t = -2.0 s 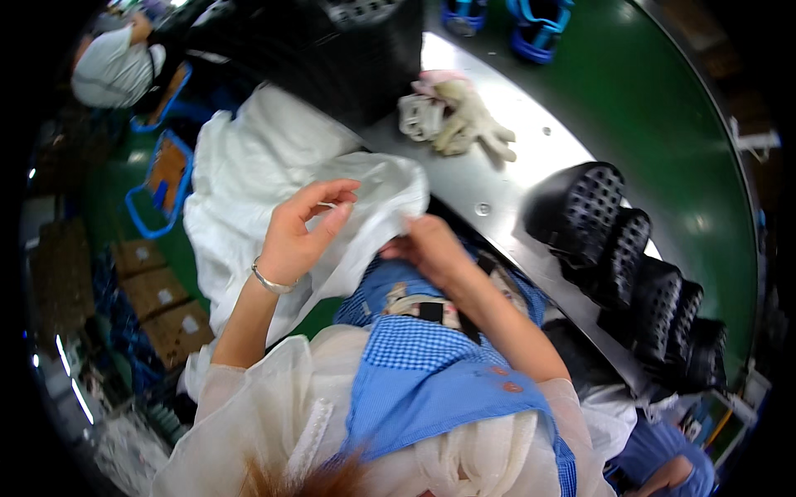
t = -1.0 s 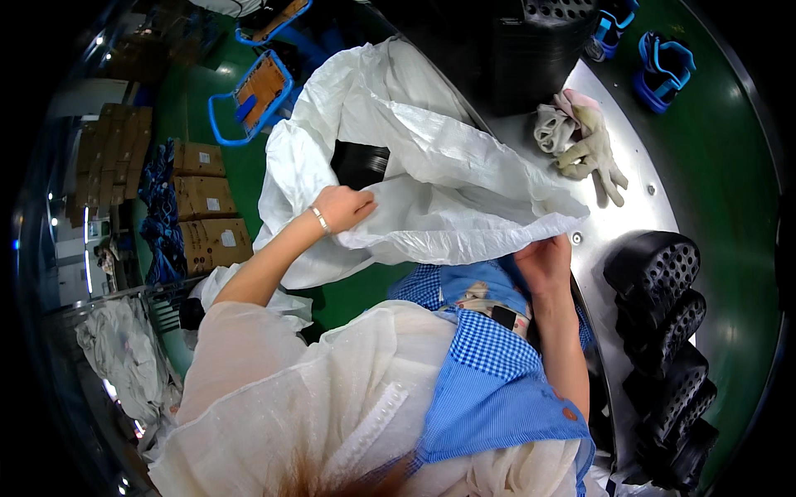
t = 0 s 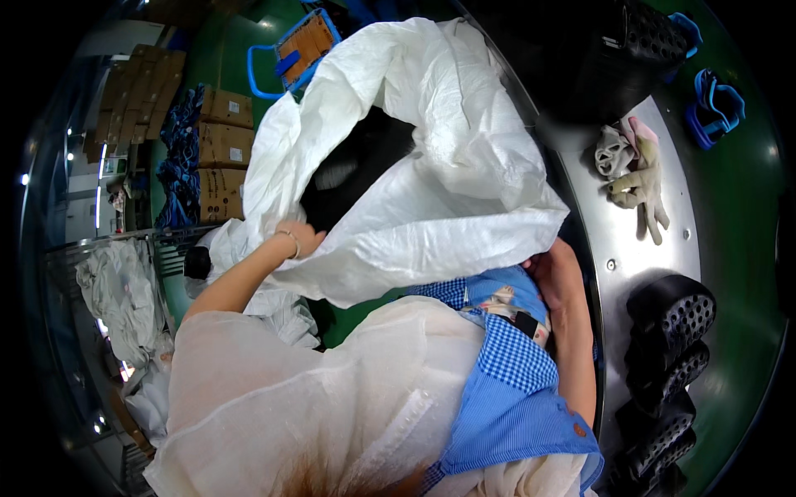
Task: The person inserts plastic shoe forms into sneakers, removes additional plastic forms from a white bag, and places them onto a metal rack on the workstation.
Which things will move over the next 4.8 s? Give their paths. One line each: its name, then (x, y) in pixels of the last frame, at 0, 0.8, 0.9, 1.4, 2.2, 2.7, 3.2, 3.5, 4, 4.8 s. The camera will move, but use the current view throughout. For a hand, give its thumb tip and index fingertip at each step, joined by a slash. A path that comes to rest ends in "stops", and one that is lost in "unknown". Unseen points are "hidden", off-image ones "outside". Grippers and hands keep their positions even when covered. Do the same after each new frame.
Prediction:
large white woven bag: (398, 168) (393, 173) (391, 172) (388, 171) (393, 168) (385, 171) (384, 168) (384, 166) (376, 159) (375, 163)
left hand: (324, 237)/(307, 243) (319, 192)/(306, 185) (308, 195)/(294, 196) (296, 208)/(288, 202) (304, 192)/(292, 186) (303, 197)/(291, 190) (298, 208)/(298, 202) (295, 213)/(299, 207) (291, 230)/(302, 206) (294, 221)/(294, 201)
right hand: (544, 229)/(526, 235) (534, 235)/(518, 244) (534, 234)/(518, 245) (524, 236)/(513, 250) (528, 238)/(517, 249) (528, 238)/(516, 247) (528, 238)/(516, 248) (526, 236)/(514, 247) stops

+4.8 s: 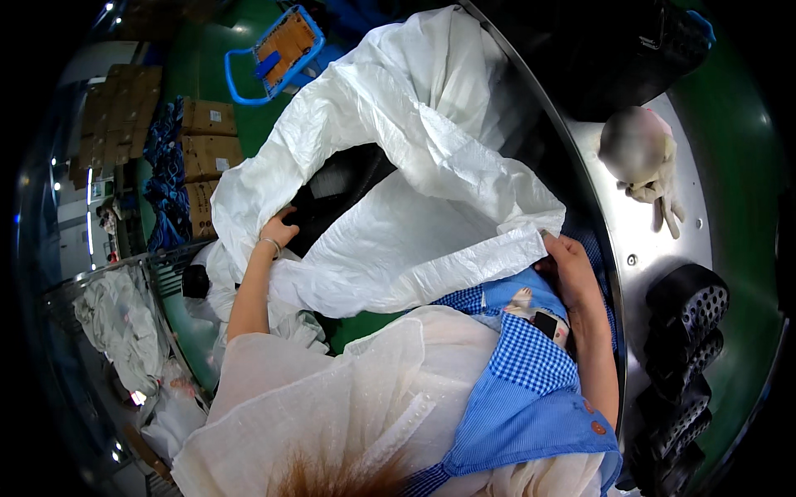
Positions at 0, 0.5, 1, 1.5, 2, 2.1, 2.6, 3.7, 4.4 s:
large white woven bag: (388, 168) (380, 182) (388, 174) (392, 164) (390, 162) (393, 160) (386, 172) (432, 135) (432, 135)
tall stack of black shoe forms: (296, 220) (266, 220) (298, 213) (308, 206) (304, 211) (307, 208) (282, 204) (610, 272) (717, 401)
left hand: (295, 228)/(293, 207) (252, 216)/(240, 190) (295, 215)/(284, 184) (300, 219)/(292, 185) (301, 211)/(281, 188) (302, 211)/(282, 188) (274, 204)/(255, 187) (652, 264)/(693, 148) (714, 378)/(733, 345)
right hand: (542, 233)/(531, 245) (543, 231)/(532, 245) (545, 234)/(533, 245) (549, 233)/(536, 243) (549, 236)/(536, 243) (549, 235)/(535, 243) (543, 230)/(533, 241) (687, 350)/(655, 284) (679, 419)/(720, 427)

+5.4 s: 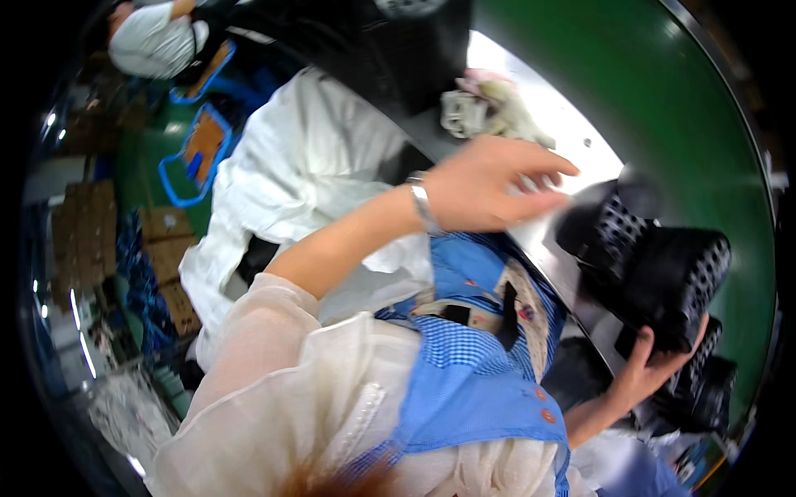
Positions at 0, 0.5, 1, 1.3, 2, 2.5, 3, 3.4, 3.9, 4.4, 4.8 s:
large white woven bag: (305, 186) (307, 232) (299, 245) (295, 241) (294, 241) (304, 222) (311, 212) (290, 243) (295, 243) (306, 238) (320, 229)
short stack of black shoe forms: hidden hidden (260, 294) (260, 294) (260, 291) (211, 285) (223, 300) (237, 319) (250, 325) (265, 311) (262, 306)
left hand: (553, 203)/(572, 169) (253, 253)/(256, 258) (311, 314)/(314, 319) (281, 304)/(253, 290) (263, 304)/(238, 287) (183, 296)/(188, 247) (185, 293)/(208, 268) (220, 301)/(229, 299) (247, 304)/(234, 295) (266, 275)/(251, 278) (258, 249)/(265, 254)
right hand: (655, 328)/(701, 318) (701, 395)/(743, 345) (409, 273)/(398, 240) (421, 263)/(422, 247) (423, 261)/(419, 246) (420, 260)/(418, 245) (398, 269)/(402, 262) (446, 258)/(436, 245) (461, 249)/(454, 241) stops

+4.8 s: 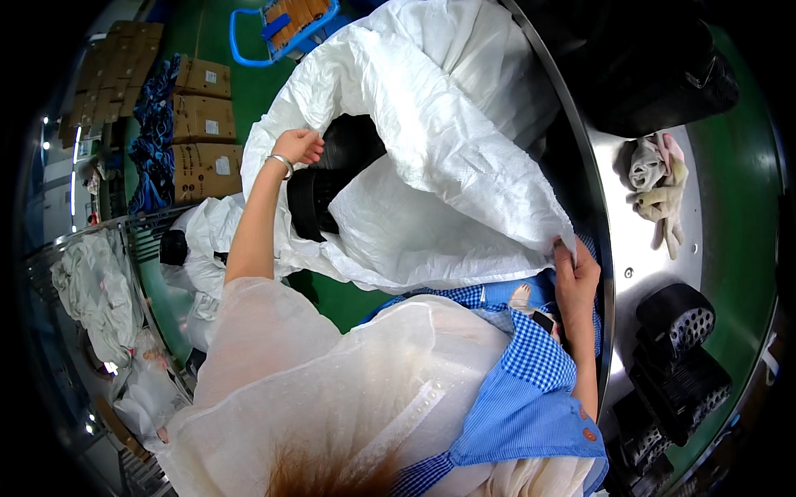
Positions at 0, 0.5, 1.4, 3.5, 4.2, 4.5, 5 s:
large white woven bag: (410, 149) (404, 151) (402, 151) (599, 182) stops
stack of black shoe forms: hidden hidden hidden (478, 185) (703, 345) (703, 341) (687, 339)
left hand: (317, 136)/(320, 144) (285, 125)/(270, 125) (333, 110)/(314, 92) (445, 78)/(492, 94) (747, 295)/(735, 311) (720, 279)/(715, 270) (656, 362)/(710, 309)
right hand: (560, 247)/(556, 235) (561, 245)/(557, 234) (558, 248)/(554, 238) (545, 328)/(608, 241) (685, 395)/(714, 392) (683, 371)/(700, 374) (691, 426)/(703, 401)

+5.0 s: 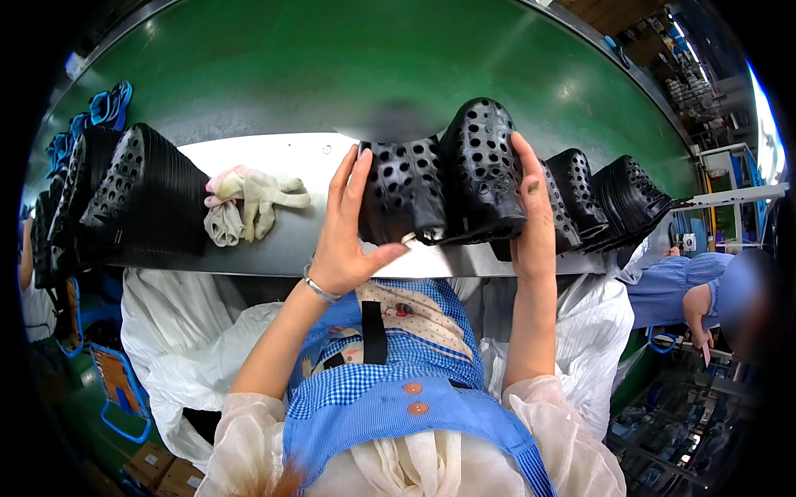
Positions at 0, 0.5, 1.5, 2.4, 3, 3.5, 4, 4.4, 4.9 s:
tall stack of black shoe forms: (483, 168) (411, 160) (396, 159) stops
stack of black shoe forms: (400, 186) (324, 163) (301, 160) stops
left hand: (408, 248)/(363, 154) (322, 234)/(276, 151) (259, 251)/(250, 210) (273, 230)/(279, 235) (277, 231)/(278, 228) (276, 227)/(276, 222) (277, 228)/(276, 221) (277, 230)/(276, 222) (278, 242)/(270, 236)
right hand: (537, 172)/(516, 139) (443, 171)/(443, 126) (474, 193)/(481, 172) (445, 240)/(448, 236) (441, 241)/(445, 236) (445, 239)/(447, 234) (445, 239)/(447, 235) (445, 240)/(447, 233) (437, 243)/(438, 235)

